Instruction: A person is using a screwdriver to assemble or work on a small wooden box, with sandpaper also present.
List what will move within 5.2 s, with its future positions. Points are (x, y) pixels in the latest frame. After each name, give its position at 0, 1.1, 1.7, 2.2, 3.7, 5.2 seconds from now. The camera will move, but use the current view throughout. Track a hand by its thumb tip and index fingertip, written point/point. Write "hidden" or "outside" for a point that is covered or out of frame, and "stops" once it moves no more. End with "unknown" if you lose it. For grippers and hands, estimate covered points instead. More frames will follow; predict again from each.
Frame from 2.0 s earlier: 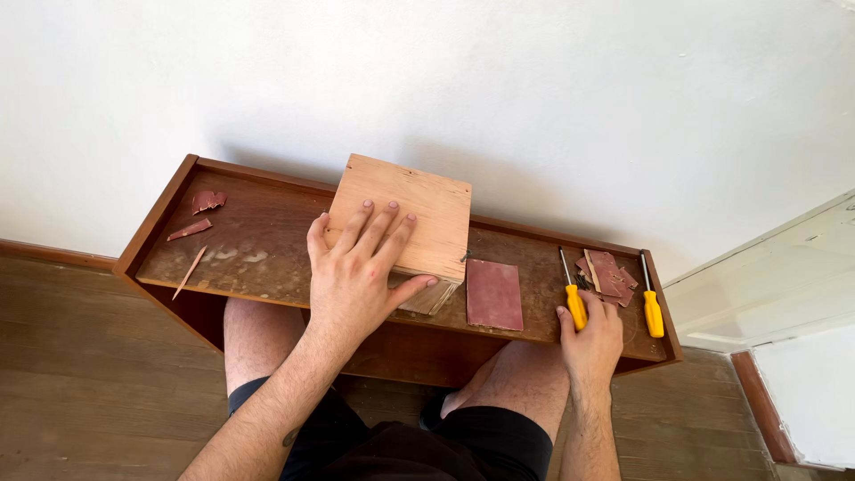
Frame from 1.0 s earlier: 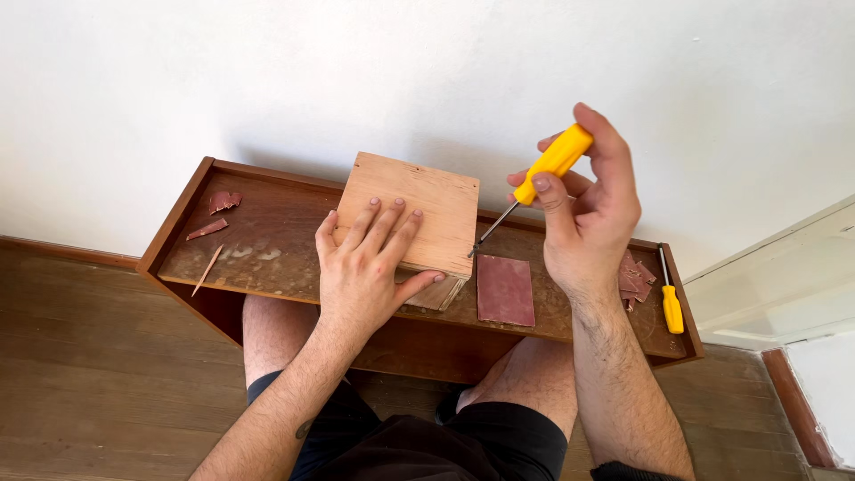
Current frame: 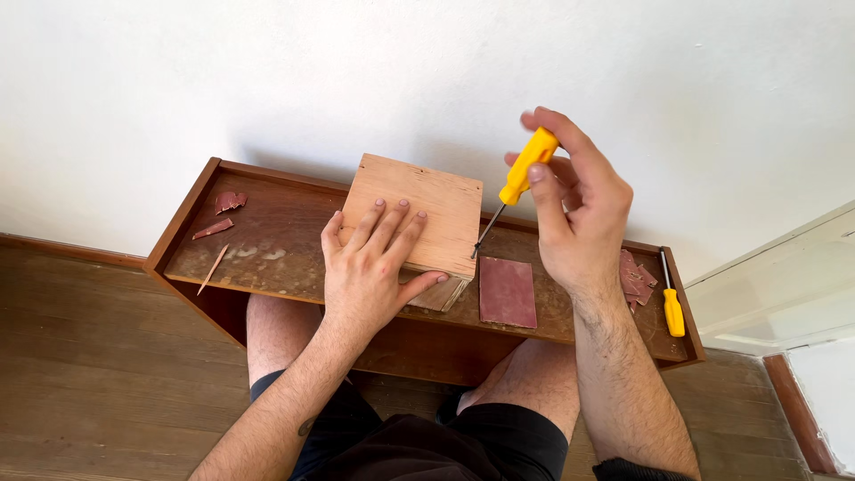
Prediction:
yellow-handled screwdriver: (517, 183) (511, 188) (516, 191) (513, 191) (501, 201) (498, 198)
right hand: (544, 159)/(534, 116) (537, 161)/(517, 117) (496, 173)/(545, 112) (509, 149)/(524, 120) (534, 172)/(502, 124) (526, 167)/(496, 131)

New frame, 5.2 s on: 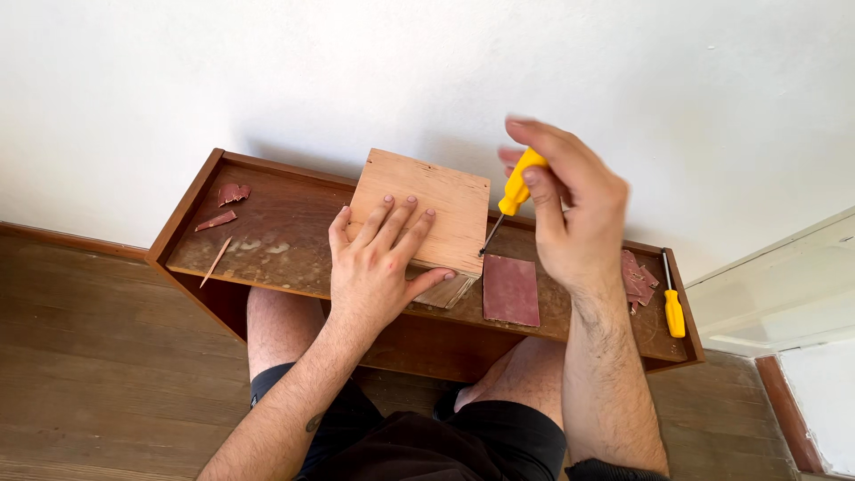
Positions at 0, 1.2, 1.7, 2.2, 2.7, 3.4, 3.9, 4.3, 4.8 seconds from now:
yellow-handled screwdriver: (514, 195) (522, 200) (508, 202) (522, 208) (513, 201) (524, 200) (515, 196) (524, 157) (517, 181)
left hand: (448, 273)/(433, 215) (453, 268)/(427, 213) (448, 272)/(433, 215) (455, 270)/(427, 215) (455, 270)/(427, 214) (456, 270)/(429, 214) (487, 217)/(478, 137) (547, 162)/(563, 167) (570, 152)/(537, 207)
right hand: (544, 164)/(514, 127) (533, 146)/(535, 145) (505, 143)/(508, 151) (503, 161)/(522, 166) (511, 172)/(508, 156) (512, 177)/(531, 153) (509, 192)/(515, 154) (485, 251)/(526, 172) (428, 284)/(463, 224)

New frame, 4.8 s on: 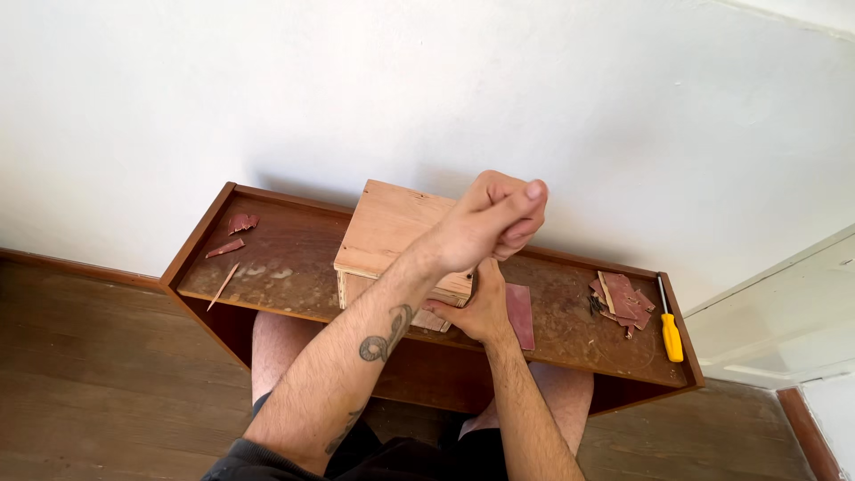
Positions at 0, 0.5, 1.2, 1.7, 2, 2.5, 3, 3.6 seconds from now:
yellow-handled screwdriver: (500, 206) (495, 226) (494, 222) (511, 213) (522, 207) hidden hidden hidden
left hand: (543, 179)/(517, 229) (524, 140)/(513, 196) (528, 152)/(506, 206) (516, 142)/(517, 189) (557, 176)/(533, 222) (525, 159)/(516, 203) (547, 167)/(559, 205) (574, 197)/(581, 230)

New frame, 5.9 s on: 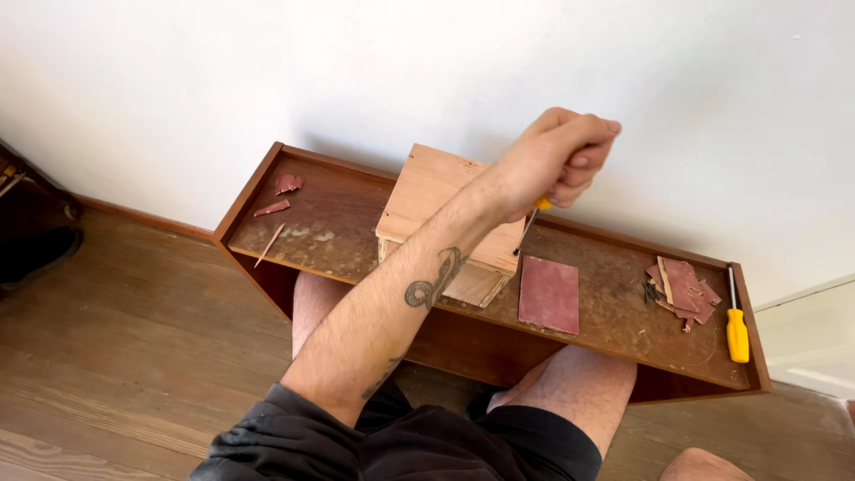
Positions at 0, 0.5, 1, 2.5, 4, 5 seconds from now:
yellow-handled screwdriver: (541, 204) (567, 333) (606, 333) (621, 307) stops
small wooden box: (452, 223) (452, 223) (452, 223) (446, 221) (436, 216) (457, 219)
small black screw: (516, 253) (516, 253) (516, 253) hidden (393, 245) (416, 244)
left hand: (615, 130)/(586, 160) (585, 474)/(560, 432) (521, 417)/(552, 404) (536, 292)/(487, 217) (416, 286)/(382, 190) (513, 264)/(520, 250)

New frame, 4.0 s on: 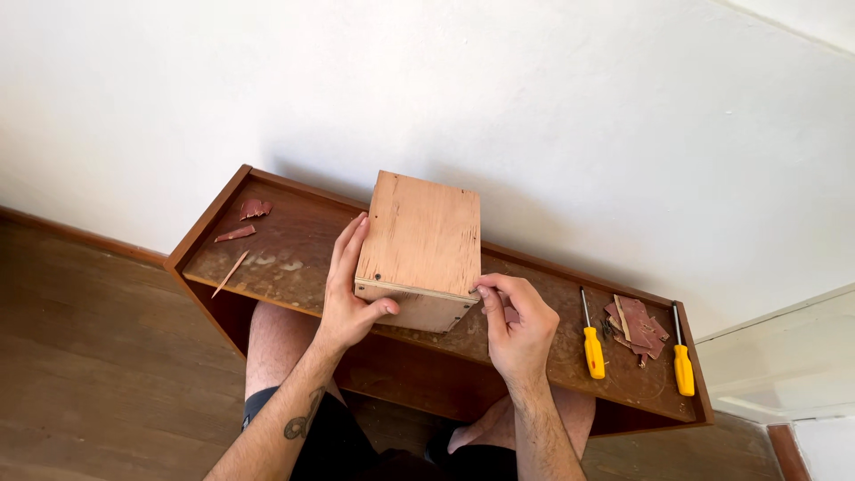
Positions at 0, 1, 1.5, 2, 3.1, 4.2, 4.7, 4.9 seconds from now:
yellow-handled screwdriver: (592, 339) (592, 339) (590, 335) (648, 278) (561, 228) (563, 218) (594, 220) (592, 219)
small wooden box: (419, 249) (446, 254) stops
small black screw: (377, 277) (402, 277) stops
small black screw: (474, 289) hidden hidden hidden (498, 288) hidden hidden hidden
left hand: (400, 320)/(366, 221) (497, 299)/(504, 285) (499, 297)/(501, 294) (494, 298)/(498, 275) (495, 300)/(506, 269) (625, 236)/(600, 205) (594, 224)/(621, 225) (608, 205)/(568, 249)
right hand: (485, 284)/(481, 281) (503, 326)/(514, 289) (583, 344)/(590, 329) (683, 274)/(711, 258) (583, 213)/(577, 166) (557, 246)/(560, 210) (580, 354)/(537, 335) (483, 377)/(457, 391)

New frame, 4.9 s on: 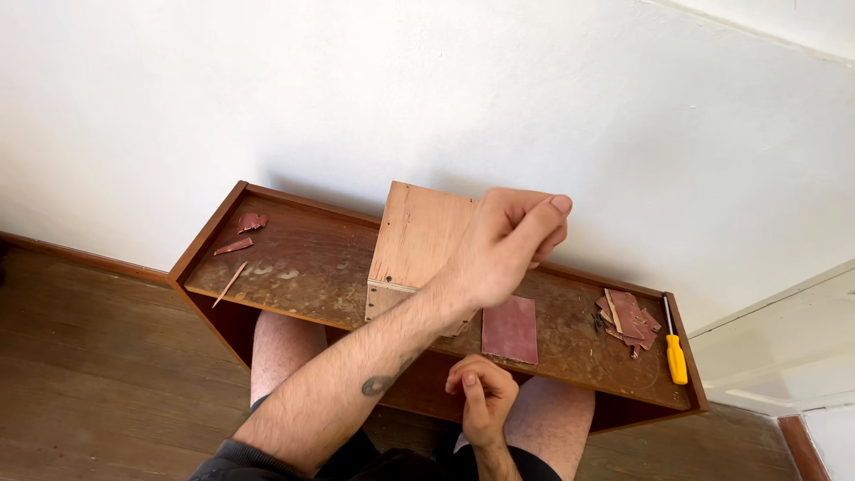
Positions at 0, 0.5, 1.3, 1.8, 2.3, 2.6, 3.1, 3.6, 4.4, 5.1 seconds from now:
yellow-handled screwdriver: (547, 211) (544, 210) (541, 209) (533, 215) (526, 221) (522, 225) (548, 244) (554, 225) (543, 222) (530, 211)
left hand: (564, 198)/(532, 241) (570, 193)/(565, 227) (553, 172)/(543, 214) (542, 178)/(531, 223) (547, 187)/(572, 217) (549, 192)/(540, 231) (577, 213)/(566, 247) (542, 169)/(572, 193) (569, 192)/(590, 203) (541, 162)/(556, 200)
right hand: (471, 371)/(449, 387) (476, 357)/(481, 344) (482, 352)/(490, 337) (483, 347)/(495, 328) (445, 315)/(482, 266) (440, 308)/(478, 270) (449, 311)/(481, 272) stops

